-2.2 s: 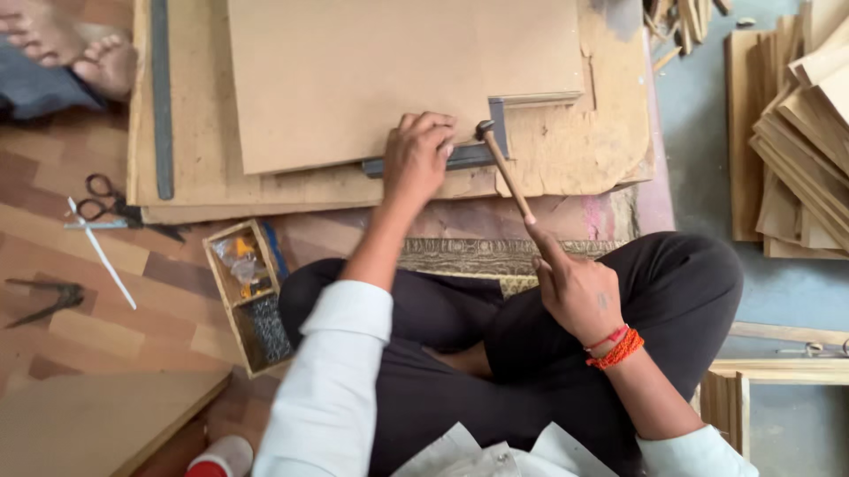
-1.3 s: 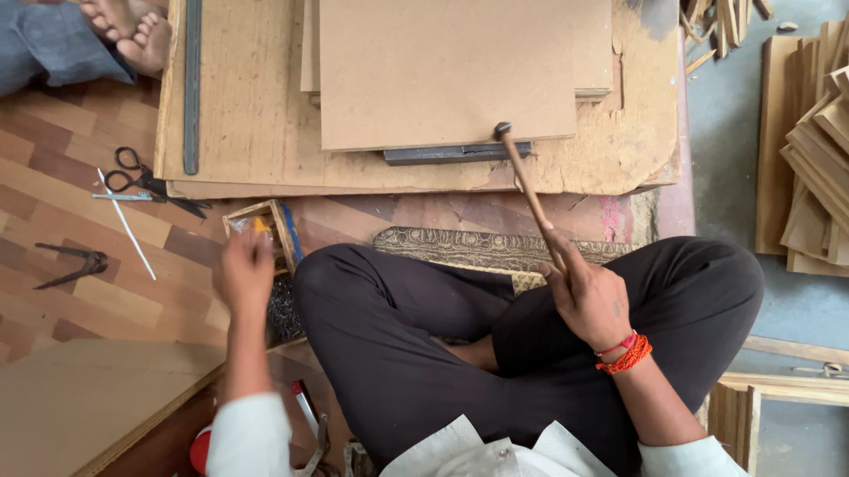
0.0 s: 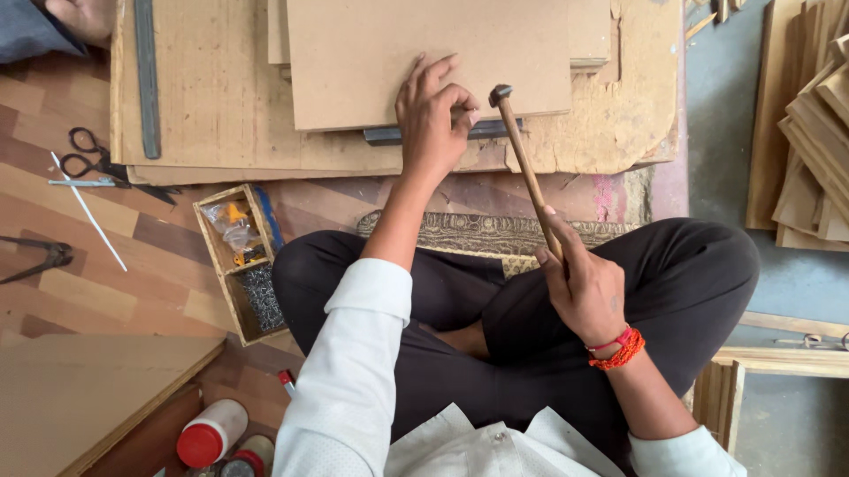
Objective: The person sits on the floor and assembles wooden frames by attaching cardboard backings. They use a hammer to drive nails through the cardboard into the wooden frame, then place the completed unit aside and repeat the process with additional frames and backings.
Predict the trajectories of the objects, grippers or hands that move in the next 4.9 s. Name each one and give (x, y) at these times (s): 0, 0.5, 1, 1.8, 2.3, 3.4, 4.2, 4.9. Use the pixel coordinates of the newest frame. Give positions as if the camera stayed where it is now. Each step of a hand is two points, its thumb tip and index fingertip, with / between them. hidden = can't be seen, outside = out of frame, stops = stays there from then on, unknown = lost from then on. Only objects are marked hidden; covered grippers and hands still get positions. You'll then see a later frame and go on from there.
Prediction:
wooden-handled hammer: (531, 180) (530, 173) (551, 156) (522, 182) (508, 181) (484, 174) (476, 156) (505, 193)
wooden frame with plain cardboard backing: (428, 46) (428, 47) (425, 45) (430, 43) (457, 47) (457, 47) (448, 44) (448, 17)
left hand: (475, 114)/(469, 114) (471, 127)/(463, 107) (453, 124)/(458, 116) (343, 120)/(308, 90) (263, 284)/(263, 278) (408, 102)/(398, 103) (391, 105)/(402, 85) (365, 110)/(353, 80)
right hand: (542, 252)/(551, 212) (540, 247)/(552, 208) (557, 244)/(572, 209) (535, 253)/(538, 206) (520, 253)/(526, 206) (499, 237)/(503, 198) (499, 226)/(496, 191) (523, 264)/(526, 221)

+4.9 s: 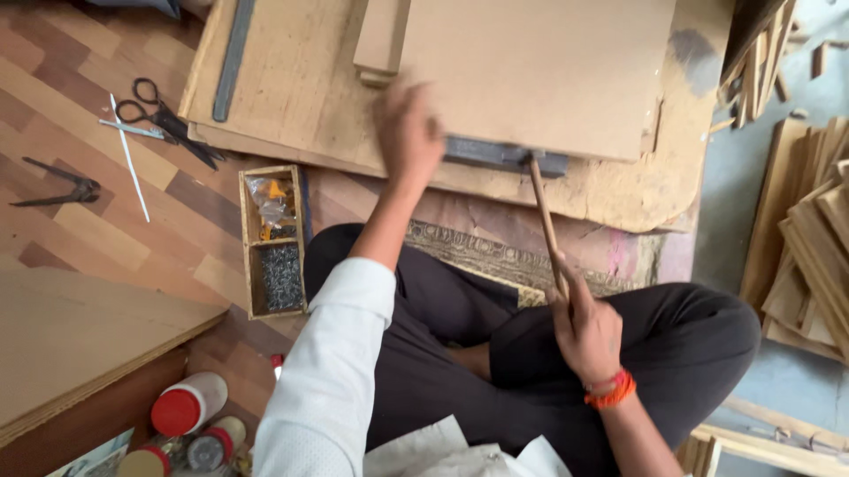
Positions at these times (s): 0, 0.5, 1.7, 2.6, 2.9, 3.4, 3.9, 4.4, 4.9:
wooden-handled hammer: (547, 223) (535, 237) (513, 364) (488, 252) (500, 184) (520, 176) (495, 197) (489, 348) (489, 348)
wooden frame with plain cardboard backing: (533, 60) (568, 62) (568, 62) (544, 84) (548, 84) (551, 73) (551, 71) (534, 51) (508, 97)
left hand: (433, 122)/(431, 93) (358, 168)/(352, 149) (285, 284)/(280, 284) (450, 122)/(442, 120) (453, 132)/(447, 124) (431, 124)/(439, 102) (432, 126)/(439, 101) (431, 116)/(416, 92) (377, 227)/(379, 202)
right hand: (553, 290)/(564, 250) (545, 303)/(554, 263) outside (503, 324)/(516, 268) (521, 256)/(522, 221) (534, 256)/(538, 222) (525, 265)/(523, 227) (514, 353)/(509, 322) (559, 247)/(567, 191)

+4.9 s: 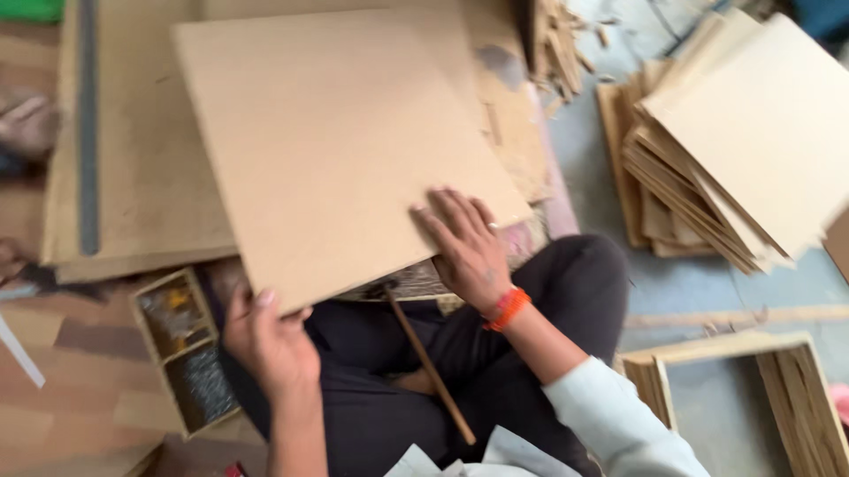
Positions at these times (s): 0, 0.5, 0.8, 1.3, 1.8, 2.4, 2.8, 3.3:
wooden frame with plain cardboard backing: (342, 148) (770, 193) outside (715, 102) stops
open rectangular wooden frame: (736, 417) (736, 417) (736, 417) (783, 421) (845, 416) outside (651, 131) (399, 111)
left hand: (268, 294)/(264, 272) (536, 313)/(523, 260) (661, 284)/(644, 217) (419, 310)/(418, 291) (386, 296)/(389, 279) (398, 215)/(396, 194) (133, 242)/(166, 232) outside
right hand: (436, 251)/(417, 205) (753, 315)/(755, 308) outside (658, 356)/(691, 351) (765, 364)/(776, 362) outside outside (700, 220)/(681, 215)

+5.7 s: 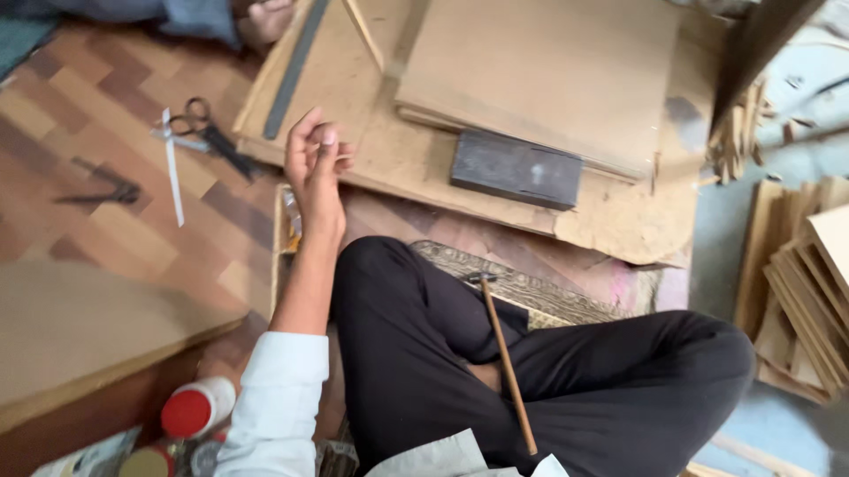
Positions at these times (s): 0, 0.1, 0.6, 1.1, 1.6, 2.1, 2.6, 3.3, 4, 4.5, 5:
wooden-handled hammer: (507, 360) (507, 360) (507, 360) (538, 230) (546, 197) (524, 205) (517, 353) (592, 475) (494, 448) (544, 468) (544, 468)
open rectangular wooden frame: hidden (593, 44) (485, 88) (483, 106) (481, 106) (482, 107) (513, 92) (644, 149) (775, 155) stops
left hand: (328, 135)/(319, 122) (362, 123)/(359, 97) (454, 124)/(435, 111) (446, 108)/(432, 105) (445, 108)/(428, 98) (447, 111)/(429, 100) (551, 172)/(529, 169) (611, 227)/(605, 218) outside outside outside

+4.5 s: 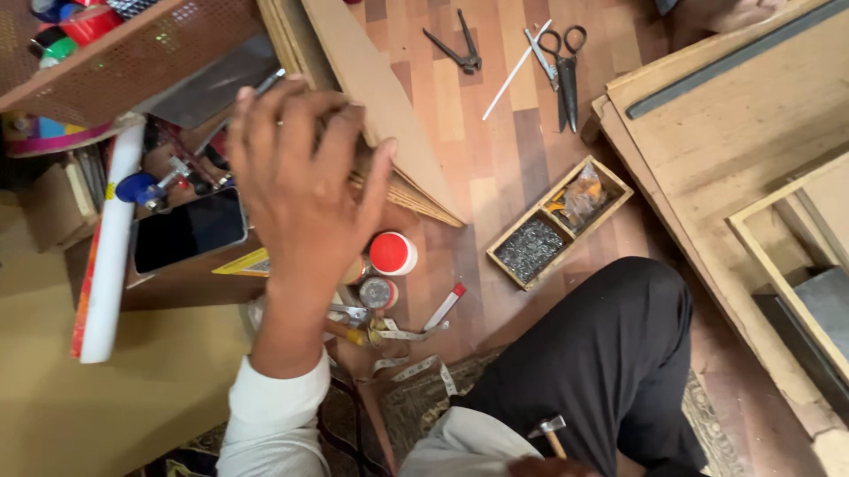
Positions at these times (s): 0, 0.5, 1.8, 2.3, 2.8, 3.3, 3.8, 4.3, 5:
cardboard backing with printed text: (318, 86) (333, 110) (678, 255) (733, 309) (692, 281) (690, 277) outside outside (801, 217)
left hand: (383, 143)/(352, 119) (401, 171)/(380, 148) unknown
right hand: (531, 448)/(531, 433) outside outside outside outside/(795, 476) outside/(810, 469) outside outside outside

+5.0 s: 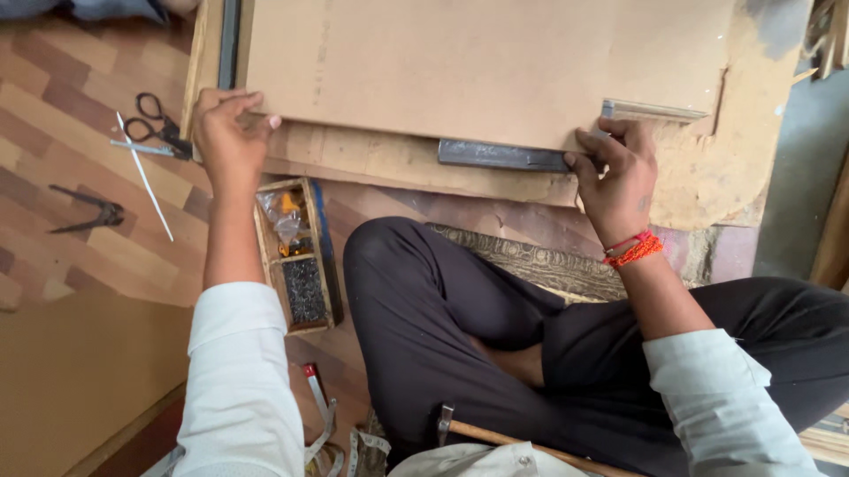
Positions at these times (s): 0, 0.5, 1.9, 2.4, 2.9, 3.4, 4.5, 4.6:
wooden-handled hammer: (533, 449) (533, 449) (533, 449) (526, 453) (615, 246) (597, 229) stops
cardboard backing with printed text: (424, 46) (416, 64) (449, 37) (442, 68) (434, 94) (430, 89) (425, 43) (425, 43)
left hand: (274, 123)/(257, 99) (284, 126)/(253, 96) (555, 127)/(555, 121) (556, 146)/(553, 142) (562, 148)/(560, 144) (557, 150)/(557, 143) (458, 129)/(465, 80) (349, 98)/(321, 57)
right hand: (572, 156)/(582, 130) (579, 154)/(587, 140) (590, 155)/(585, 146) (585, 459)/(549, 419) (634, 328)/(648, 281) (622, 296)/(633, 255) (613, 290)/(623, 245) (614, 292)/(624, 246)

